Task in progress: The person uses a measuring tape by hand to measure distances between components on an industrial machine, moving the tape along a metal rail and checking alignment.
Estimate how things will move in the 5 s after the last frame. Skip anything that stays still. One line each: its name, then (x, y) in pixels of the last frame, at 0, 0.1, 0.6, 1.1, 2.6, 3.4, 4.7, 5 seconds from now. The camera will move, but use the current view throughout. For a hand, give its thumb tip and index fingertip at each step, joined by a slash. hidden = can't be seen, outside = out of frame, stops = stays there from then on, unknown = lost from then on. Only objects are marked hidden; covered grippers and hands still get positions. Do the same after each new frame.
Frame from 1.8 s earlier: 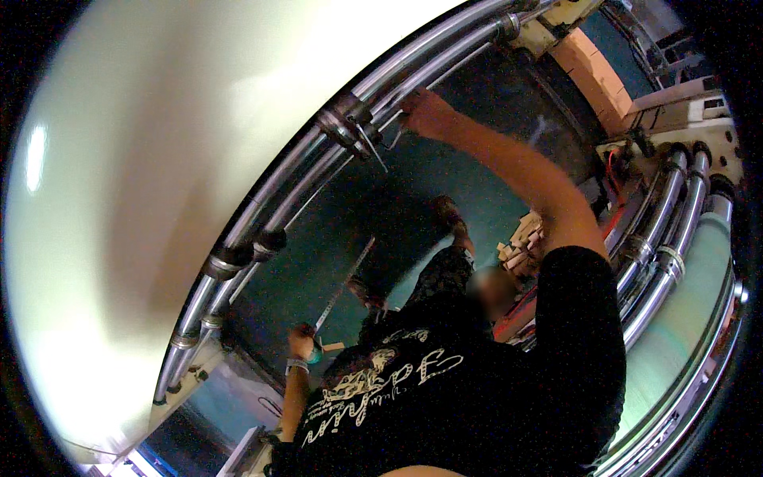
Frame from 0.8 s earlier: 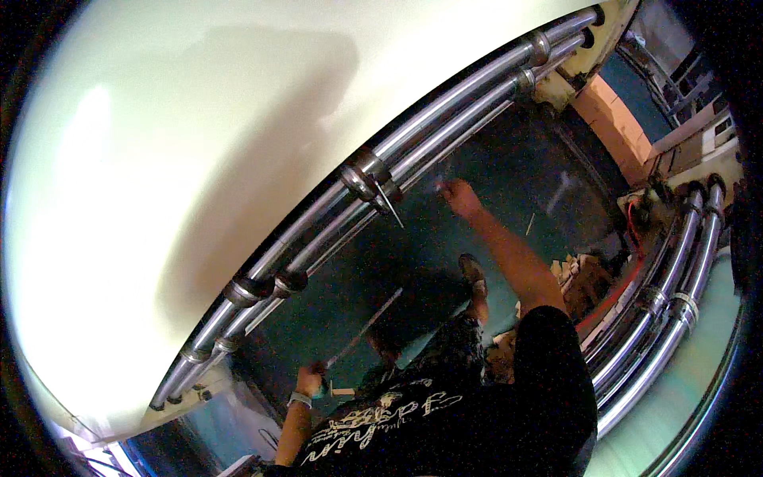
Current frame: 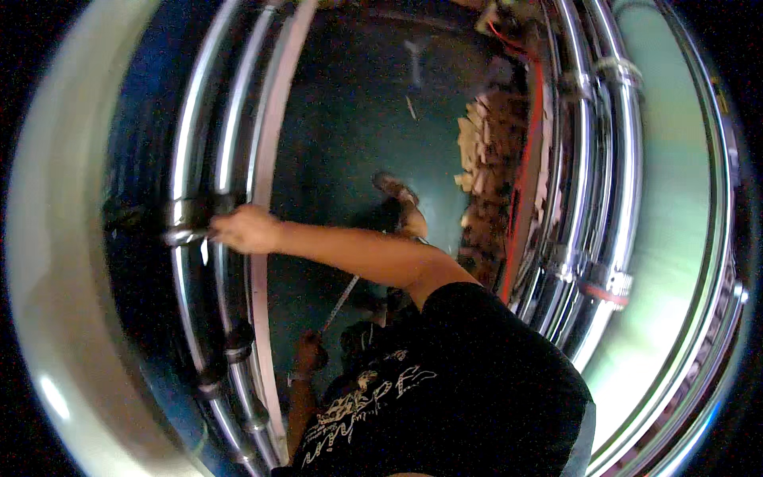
green tape measure: (318, 355) (309, 357) (302, 319) (292, 293) (313, 260) (331, 322) (349, 254) (369, 283)
silver hex key: (205, 250) (208, 243) (500, 252) hidden hidden hidden hidden hidden
long silver hex key: (194, 236) (194, 243) hidden hidden outside hidden hidden hidden
wide steel shaft collar: (185, 221) (176, 234) hidden hidden outside outside outside outside
left hand: (318, 335)/(316, 338) (311, 338)/(309, 342) (314, 300)/(310, 304) (303, 277)/(298, 279) (311, 235)/(308, 241) (316, 298)/(318, 303) (325, 236)/(330, 243) (346, 265)/(346, 270)
right hand: (209, 246)/(217, 234) (210, 249)/(217, 235) (495, 252)/(490, 254) (508, 298)/(513, 298) outside outside (180, 5)/(173, 2) outside

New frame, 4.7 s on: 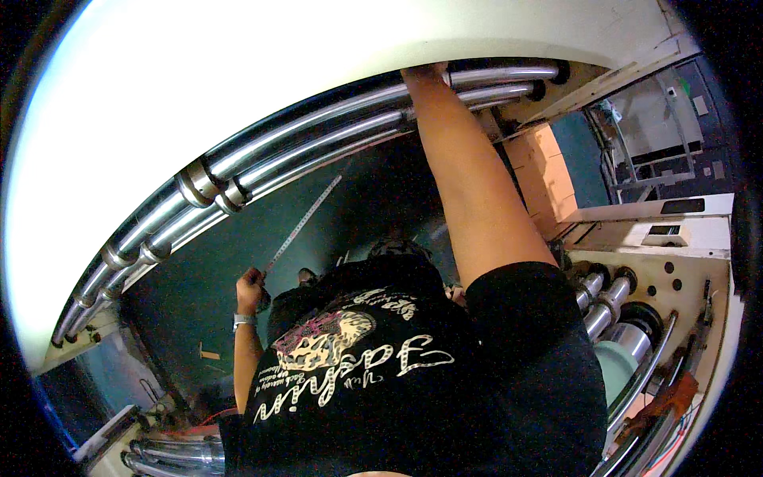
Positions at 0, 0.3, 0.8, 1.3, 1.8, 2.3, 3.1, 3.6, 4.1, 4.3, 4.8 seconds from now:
green tape measure: (261, 298) (253, 320) (248, 317) (242, 235) (239, 251) (228, 231) (183, 234) (182, 227) (174, 228) (177, 226) (181, 226)
silver hex key: hidden hidden hidden hidden hidden (396, 151) hidden hidden (405, 130) (397, 136) (389, 140)
long silver hex key: hidden hidden (422, 97) (425, 102) hidden hidden (391, 94) stops
wide steel shaft collar: (434, 76) (444, 76) (412, 84) (395, 94) stops
left hand: (263, 274)/(260, 280) (253, 297)/(250, 299) (249, 291)/(246, 298) (254, 202)/(247, 205) (248, 222)/(239, 226) (237, 200)/(231, 203) (196, 205)/(196, 200) (190, 193)/(193, 188) stops
right hand: (385, 51)/(389, 38) (408, 53)/(414, 41) (419, 106)/(421, 104) (421, 110)/(421, 102) (424, 95)/(408, 96) (406, 114)/(400, 118) (419, 96)/(419, 89) (414, 92)/(410, 85) (397, 102)/(405, 90) (396, 100)/(398, 92) (387, 104)/(389, 93)

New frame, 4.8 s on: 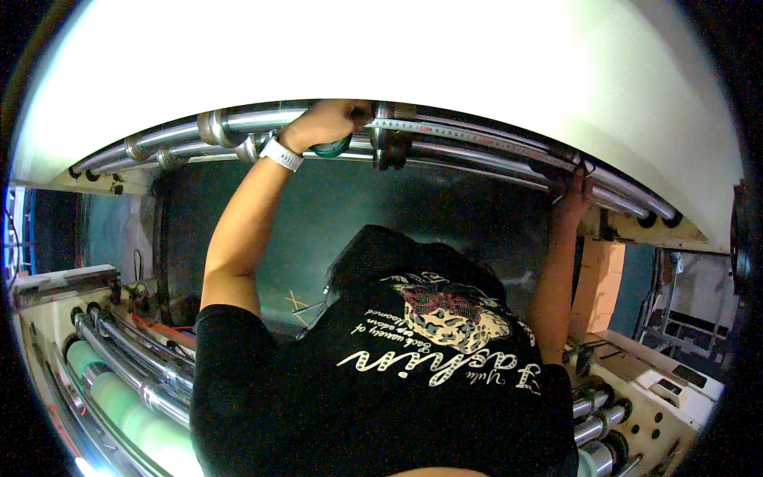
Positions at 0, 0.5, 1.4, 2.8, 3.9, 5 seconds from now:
right hand: (575, 171)/(578, 162) (556, 173)/(542, 173) (575, 172)/(575, 180) (585, 175)/(584, 165) (591, 170)/(587, 162) (589, 174)/(587, 172)

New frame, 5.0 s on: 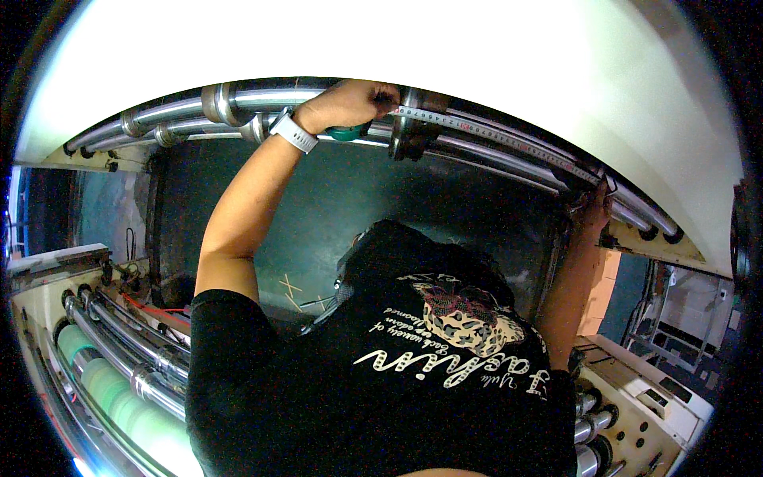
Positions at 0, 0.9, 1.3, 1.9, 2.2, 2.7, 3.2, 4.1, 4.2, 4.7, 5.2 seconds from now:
silver hex key: (577, 210) (578, 208) (577, 209) hidden hidden hidden hidden hidden hidden (540, 204) (537, 204)
left hand: (396, 108)/(394, 106) (398, 104)/(396, 101) (394, 105)/(396, 104) (395, 105)/(400, 101) (393, 109)/(393, 108) (394, 108)/(398, 106) (395, 107)/(398, 104) (380, 104)/(383, 101) stops
right hand: (601, 184)/(599, 182) (601, 182)/(597, 180) (604, 179)/(597, 173) (601, 185)/(602, 182) (600, 186)/(598, 186) (599, 188)/(599, 191) (599, 186)/(598, 183) (583, 190)/(578, 188) (574, 181)/(564, 183) stops

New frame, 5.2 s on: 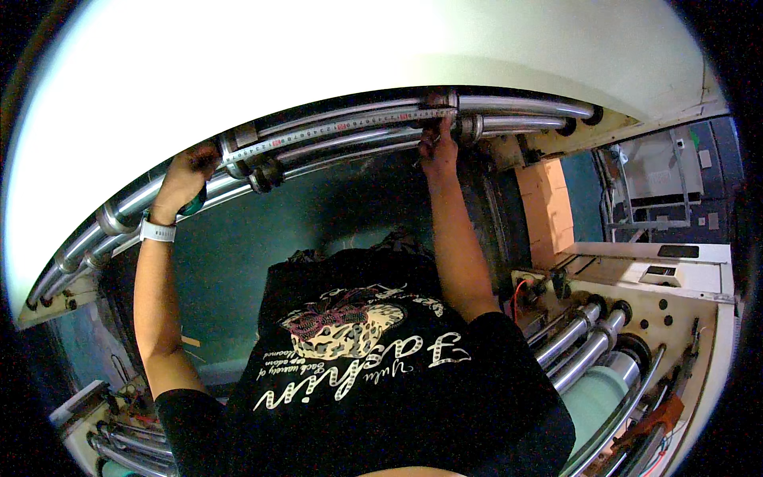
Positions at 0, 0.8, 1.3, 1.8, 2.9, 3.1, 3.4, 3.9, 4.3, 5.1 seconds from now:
green tape measure: (193, 203) (193, 201) (194, 203) (198, 203) (209, 198) stops
silver hex key: (417, 162) (417, 161) (448, 165) hidden hidden hidden hidden hidden hidden hidden
long silver hex key: hidden hidden (476, 130) hidden (480, 107) (480, 107) (480, 107) hidden hidden hidden
left hand: (214, 162)/(215, 157) (214, 160)/(214, 158) (214, 162)/(215, 158) (220, 161)/(221, 153) (227, 157)/(233, 148) (226, 158)/(233, 149) unknown
right hand: (447, 119)/(433, 124) (445, 120)/(432, 125) (466, 123)/(464, 126) (464, 117)/(465, 108) (472, 111)/(471, 113) stops

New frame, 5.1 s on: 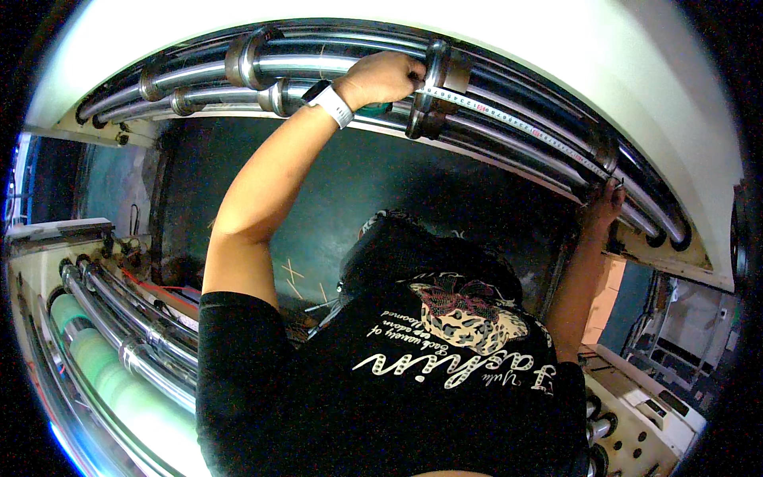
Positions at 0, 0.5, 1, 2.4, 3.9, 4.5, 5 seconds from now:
green tape measure: (374, 109) (374, 131) (392, 205) (341, 261) (356, 220) (337, 214) (291, 230)
silver hex key: hidden hidden hidden hidden (558, 206) (543, 199) (526, 186)
wide steel shaft collar: (603, 145) (603, 145) (601, 166) (604, 176) (604, 176) (604, 176) hidden
grooved steel shaft collar: (597, 192) (597, 192) (597, 192) (597, 192) (597, 192) (597, 192) (567, 181)
left hand: (417, 85)/(422, 81) (397, 118)/(397, 113) (418, 192)/(414, 188) (368, 237)/(362, 235) (378, 207)/(376, 204) (361, 197)/(359, 197) (312, 205)/(311, 205)
right hand: (610, 183)/(610, 183) (590, 192)/(596, 189) (594, 186)/(594, 182) (582, 189)/(576, 184) (564, 201)/(562, 202) (537, 194)/(541, 196) (542, 189)/(539, 181)

